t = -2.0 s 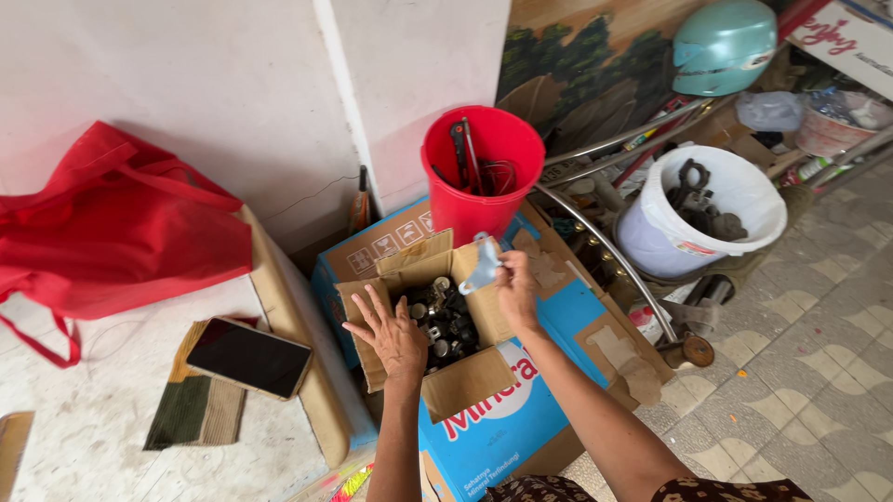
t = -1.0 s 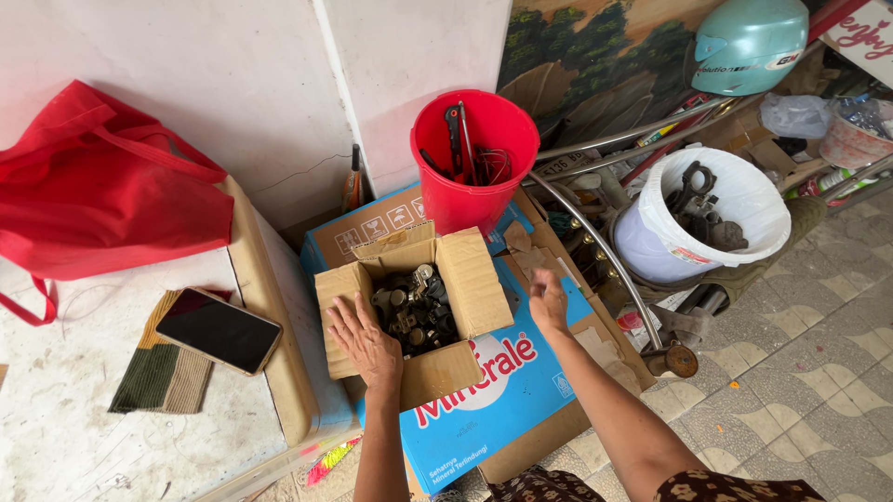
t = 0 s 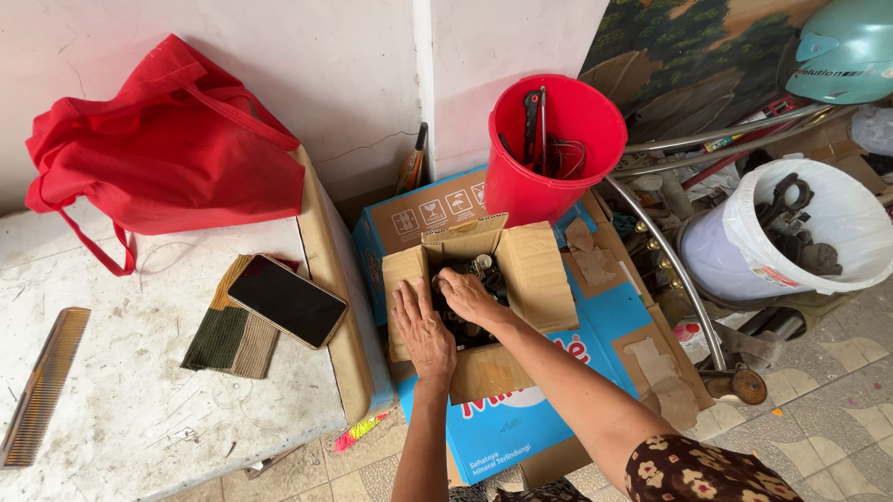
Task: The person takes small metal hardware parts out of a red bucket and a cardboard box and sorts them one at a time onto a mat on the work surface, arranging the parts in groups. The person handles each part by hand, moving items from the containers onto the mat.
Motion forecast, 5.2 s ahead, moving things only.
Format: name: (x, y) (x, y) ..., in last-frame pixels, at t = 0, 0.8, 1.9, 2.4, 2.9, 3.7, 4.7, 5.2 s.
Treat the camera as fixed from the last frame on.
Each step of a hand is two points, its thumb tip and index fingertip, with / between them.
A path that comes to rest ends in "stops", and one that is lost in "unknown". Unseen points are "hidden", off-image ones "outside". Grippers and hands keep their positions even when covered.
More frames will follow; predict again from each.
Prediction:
small open cardboard box: (474, 301) (475, 307) (466, 310) (463, 311) (434, 306) (447, 308) (438, 309) (432, 310)
flat grey metal plate: hidden (584, 257) hidden (562, 308) stops
left hand: (431, 307)/(419, 278) (435, 323)/(420, 277) (433, 320)/(386, 294) (423, 308)/(404, 273) (393, 305)/(371, 268) (408, 290)/(384, 268) (385, 296)/(365, 280) (390, 325)/(365, 285)
right hand: (442, 283)/(442, 282) (602, 271)/(604, 258) (514, 299)/(545, 273) (504, 320)/(497, 298) (474, 313)/(475, 285) (489, 315)/(460, 276) (469, 317)/(454, 304) (469, 315)/(493, 267)

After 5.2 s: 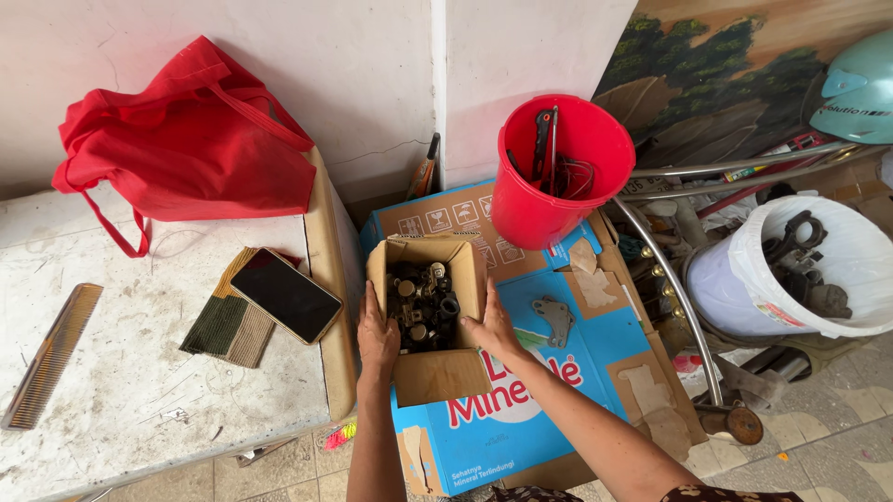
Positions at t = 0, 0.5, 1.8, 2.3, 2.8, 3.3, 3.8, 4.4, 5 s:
small open cardboard box: (427, 310) (447, 318) (466, 319) (472, 317) (463, 313) (453, 303) (455, 302) (446, 306) (437, 302)
left hand: (386, 320)/(365, 280) (417, 318)/(391, 281) (422, 304)/(402, 284) (427, 332)/(408, 281) (425, 331)/(411, 278) (440, 313)/(434, 256) (440, 304)/(427, 257) (421, 287)/(401, 263) (398, 282)/(381, 260)
right hand: (463, 318)/(490, 274) (480, 327)/(503, 300) (543, 302)/(544, 296) (552, 315)/(546, 304) (506, 329)/(514, 316) (484, 327)/(480, 312) (507, 319)/(506, 305) (455, 330)/(448, 312) (457, 329)/(444, 320)

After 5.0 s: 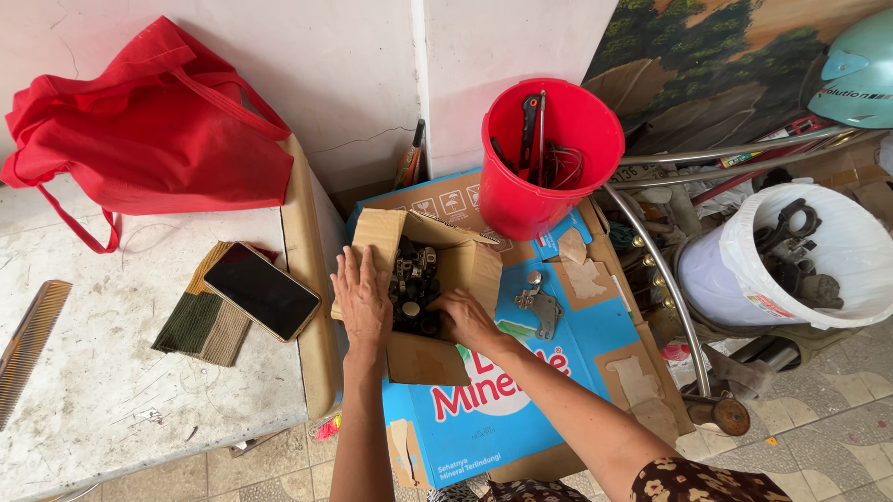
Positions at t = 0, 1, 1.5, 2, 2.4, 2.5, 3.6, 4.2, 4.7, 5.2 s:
small metal valve piece: hidden hidden hidden hidden hidden hidden (502, 311) (524, 337) stops
left hand: (382, 270)/(365, 247) (382, 282)/(374, 252) (367, 295)/(341, 265) (368, 294)/(347, 271) (377, 297)/(354, 272) (376, 297)/(354, 270) (359, 299)/(353, 273) (368, 301)/(359, 276) stops
right hand: (445, 317)/(431, 308) (525, 326)/(520, 305) (513, 304)/(506, 292) (431, 325)/(423, 297) (438, 317)/(426, 301) (437, 317)/(425, 301) (510, 325)/(504, 308) (419, 289)/(419, 273) (401, 297)/(415, 271) (417, 298)/(428, 288)

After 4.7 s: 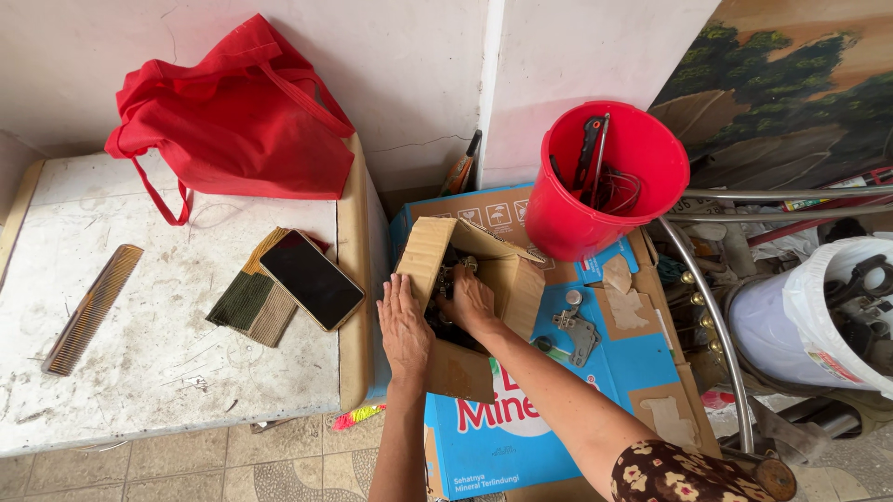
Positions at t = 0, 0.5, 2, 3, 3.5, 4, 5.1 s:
right hand: (439, 300)/(455, 276) (454, 302)/(466, 293) (544, 312)/(547, 305) (437, 303)/(425, 285) (442, 314)/(444, 300) (475, 317)/(460, 309) (504, 307)/(505, 296)

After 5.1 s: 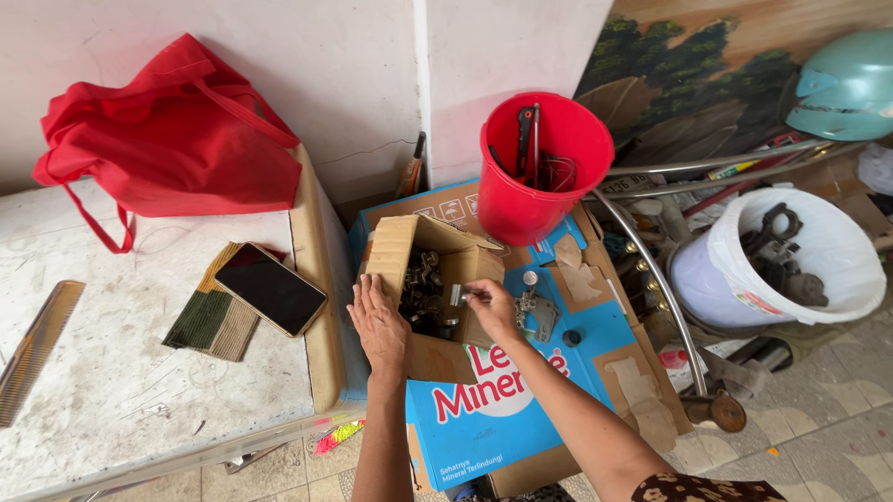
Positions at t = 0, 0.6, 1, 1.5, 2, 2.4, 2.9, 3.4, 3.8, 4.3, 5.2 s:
metal fitting with round cap and cross bracket: (527, 289) (527, 289) (527, 289) (527, 289) (527, 289) (527, 289) (529, 293) (540, 276) (550, 272) stops
dark metal ring: (513, 336) (513, 336) (513, 336) (521, 330) hidden hidden hidden hidden (524, 358) stops
chunky silver metal fitting: (458, 294) (534, 307) (532, 302) (536, 300) (536, 300) (536, 300) (533, 312) (534, 313) (528, 309) (522, 304) (522, 304)
small metal part with reddish cap: hidden hidden hidden hidden hidden hidden hidden hidden hidden (450, 315) (516, 278)
left hand: (385, 300)/(374, 276) (383, 308)/(364, 271) (424, 311)/(428, 267) (513, 334)/(523, 311) (519, 350)/(509, 310) (528, 348)/(522, 326) (529, 346)/(529, 322) (529, 329)/(530, 306) (473, 294)/(479, 274) (399, 298)/(376, 264) (388, 318)/(370, 267)
right hand: (468, 298)/(468, 287) (531, 307)/(532, 304) (524, 304)/(524, 301) (572, 310)/(566, 302) (573, 345)/(579, 327) (555, 337)/(557, 317) (544, 311)/(538, 302) (556, 294)/(549, 281) (501, 300)/(501, 290) (455, 320)/(453, 307) (530, 296)/(529, 287)

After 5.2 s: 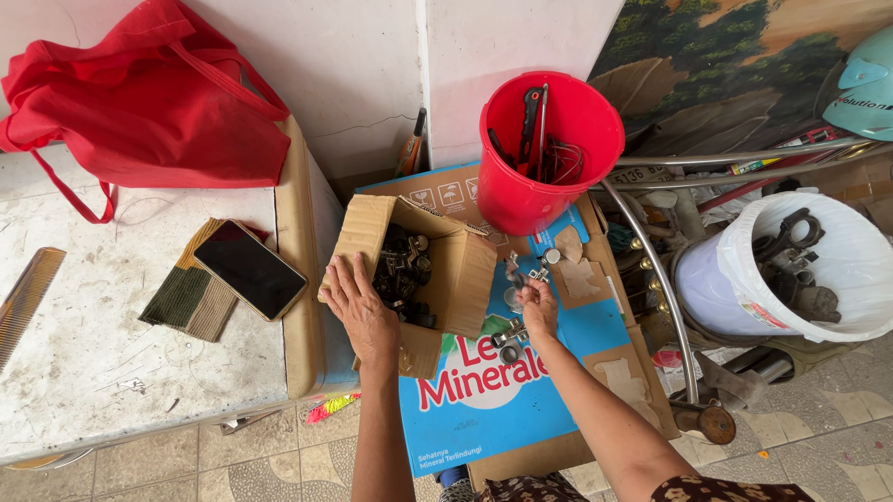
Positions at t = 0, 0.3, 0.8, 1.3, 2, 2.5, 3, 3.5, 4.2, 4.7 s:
round black cap: (549, 327) (549, 327) (549, 327) (549, 327) (549, 327) (552, 316) (561, 339) (563, 349) hidden hidden
small metal valve piece: (508, 336) (508, 336) (508, 336) (508, 336) (508, 336) (508, 336) (524, 321) (522, 324) (517, 347) hidden
small metal part with reddish cap: (512, 268) (498, 280) stops
left hand: (370, 307)/(353, 254) (371, 308)/(353, 256) (390, 310)/(362, 260) (431, 291)/(439, 269) (442, 312)/(434, 293) (463, 274)/(464, 261) (534, 338)/(536, 330) (529, 355)/(538, 337) (413, 296)/(413, 284) (413, 310)/(404, 295)
right hand: (524, 288)/(524, 279) (521, 298)/(521, 281) (449, 333)/(427, 313) (501, 305)/(500, 291) (577, 336)/(569, 310) (567, 336)/(552, 318) (563, 349)/(552, 344) (567, 358)/(560, 352) (471, 288)/(468, 278) (432, 285)/(421, 264)

